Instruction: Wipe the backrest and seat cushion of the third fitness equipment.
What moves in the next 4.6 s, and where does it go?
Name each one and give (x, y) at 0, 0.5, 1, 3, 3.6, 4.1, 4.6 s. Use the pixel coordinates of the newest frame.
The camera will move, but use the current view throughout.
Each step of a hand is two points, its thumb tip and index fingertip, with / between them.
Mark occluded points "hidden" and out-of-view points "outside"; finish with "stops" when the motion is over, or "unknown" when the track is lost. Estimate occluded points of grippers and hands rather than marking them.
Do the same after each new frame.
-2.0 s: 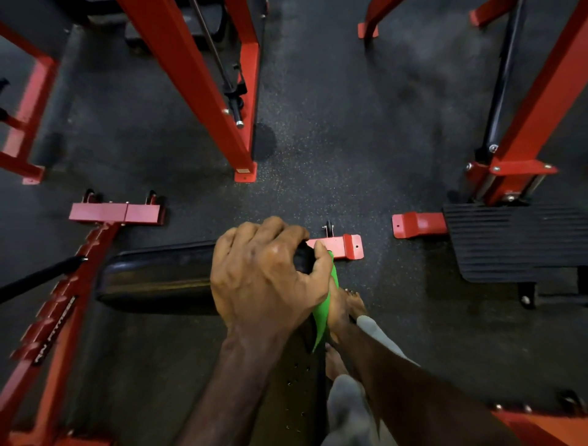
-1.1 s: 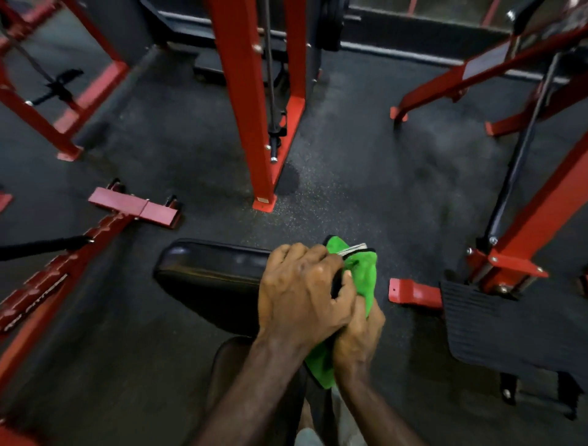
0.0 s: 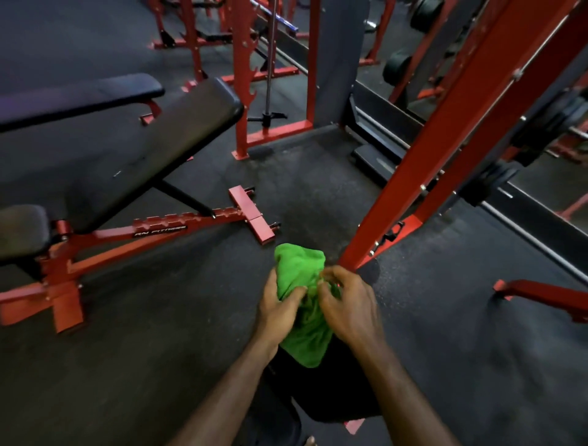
green microfiber cloth: (303, 299) (314, 281) (292, 317) hidden (295, 284) (316, 284) (313, 321)
left hand: (306, 287)/(292, 266) (343, 304)/(344, 275) (286, 285)/(297, 286) unknown
right hand: (321, 284)/(321, 272) (353, 303)/(348, 310) (302, 297)/(332, 305) (307, 293)/(334, 305) (305, 296)/(332, 305) (338, 305)/(330, 300) (323, 333)/(317, 288)

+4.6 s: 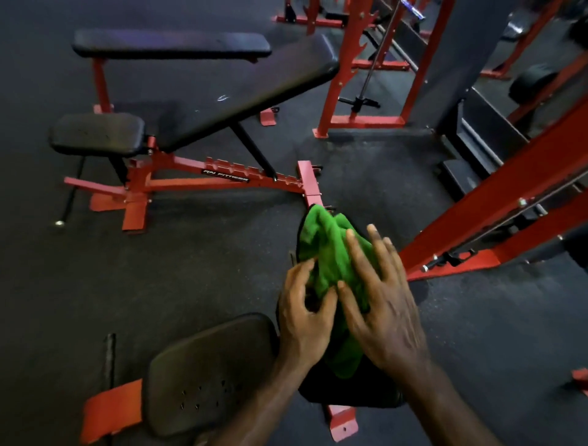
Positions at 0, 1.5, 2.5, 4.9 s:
green microfiber cloth: (335, 267) (298, 320) (290, 293) (295, 334)
left hand: (331, 285)/(321, 257) (287, 339)/(291, 328) (283, 342)/(293, 338) (275, 353)/(292, 348)
right hand: (341, 281)/(353, 231) (289, 343)/(273, 313) (279, 315)/(282, 302) (285, 362)/(288, 353)

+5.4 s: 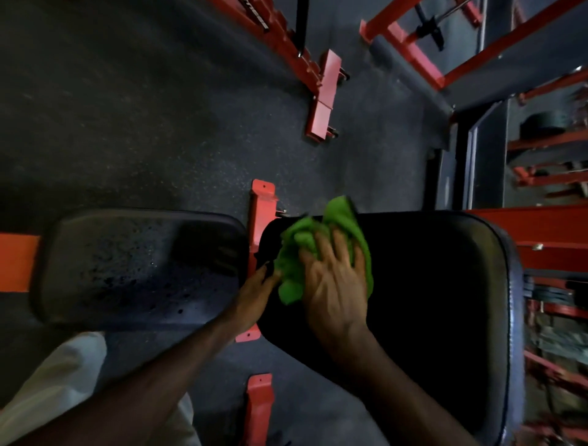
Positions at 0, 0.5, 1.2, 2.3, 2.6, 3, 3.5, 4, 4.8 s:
green microfiber cloth: (323, 250) (313, 270) (421, 264) (510, 310) (485, 422) (472, 251) (328, 277) (211, 328) (205, 312)
left hand: (279, 272)/(283, 271) (271, 283)/(281, 277) (324, 291)/(314, 275) (395, 313)/(384, 278) (417, 336)/(396, 289) (411, 324)/(386, 285) (282, 273)/(302, 267) (208, 294)/(214, 293) (152, 253)/(159, 262)
right hand: (314, 274)/(312, 268) (297, 308)/(298, 293) (392, 303)/(386, 268) (490, 363)/(519, 300) outside/(500, 420) (473, 266)/(497, 217) (296, 295)/(295, 268) (198, 341)/(245, 285) (205, 308)/(235, 278)

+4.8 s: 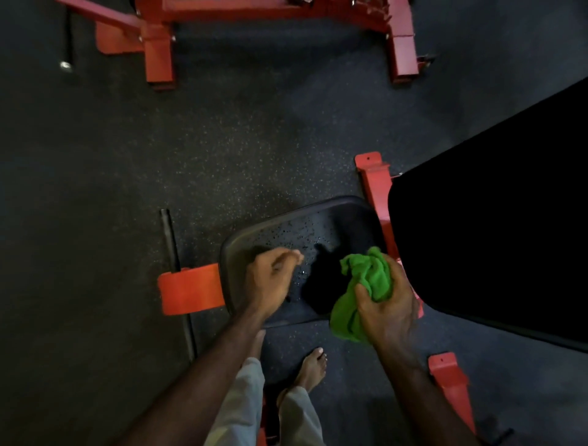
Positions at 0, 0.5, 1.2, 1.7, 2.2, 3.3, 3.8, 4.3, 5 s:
green microfiber cloth: (361, 292) (360, 267) (363, 254) (358, 236) (354, 237) (350, 247) (360, 247) (365, 268) (372, 295)
left hand: (294, 250)/(302, 256) (308, 237)/(294, 208) stops
right hand: (359, 288)/(378, 252) (336, 278)/(373, 248) (348, 235)/(372, 203) (340, 218)/(358, 183) (332, 223)/(346, 186) (335, 243)/(338, 203) (346, 244)/(364, 206) (350, 258)/(370, 223) (360, 303)/(387, 275)

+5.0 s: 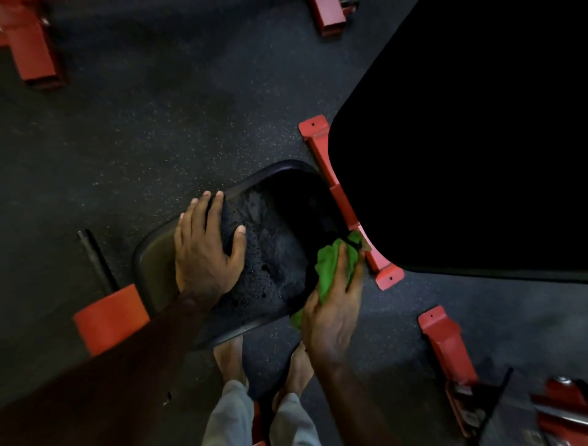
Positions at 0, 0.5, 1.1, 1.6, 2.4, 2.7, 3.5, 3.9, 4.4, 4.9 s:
green microfiber cloth: (334, 273) (335, 270) (318, 269) (297, 251) (262, 243) (272, 229) (258, 233) (254, 234) (246, 246) (234, 274)
left hand: (238, 226)/(213, 194) (238, 226)/(213, 195) (235, 226)/(214, 194) (125, 252)/(141, 255) (120, 256)/(149, 265) (121, 255)/(149, 270) (122, 255)/(149, 266) (120, 259)/(148, 264) (126, 254)/(149, 270) (127, 253)/(150, 266)
right hand: (322, 285)/(346, 245) (321, 286)/(349, 248) (274, 279)/(251, 230) (257, 255)/(232, 208) (207, 256)/(169, 214) (212, 222)/(208, 170) (200, 227)/(201, 176) (202, 229)/(199, 177) (207, 257)/(197, 204) (219, 305)/(191, 252)

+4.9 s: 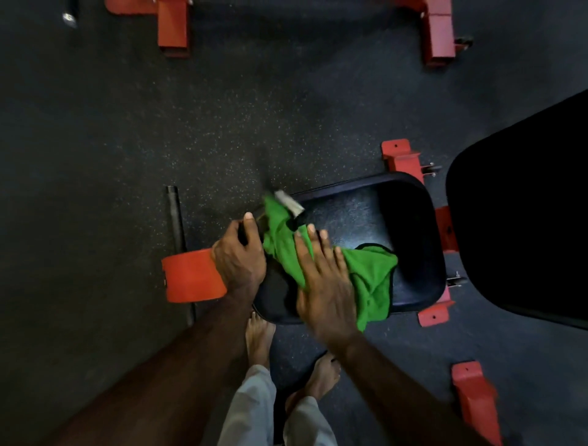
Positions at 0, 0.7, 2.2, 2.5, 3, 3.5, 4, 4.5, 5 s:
green microfiber cloth: (331, 262) (373, 273) (349, 273) (345, 274) (308, 279) (302, 270) (308, 264) (315, 283) (308, 277)
left hand: (246, 215)/(252, 233) (256, 220)/(242, 215) (239, 252)/(236, 235) (227, 254)/(229, 245) (231, 264)/(220, 244) (219, 250)/(221, 248) (206, 228)/(208, 219) (284, 200)/(287, 197) (282, 189)/(277, 203)
right hand: (305, 287)/(303, 230) (361, 296)/(409, 268) (321, 298)/(343, 250) (298, 294)/(292, 254) (261, 294)/(244, 254) (267, 263)/(252, 226) (281, 218)/(286, 186) (291, 283)/(292, 237) (282, 289)/(307, 248)

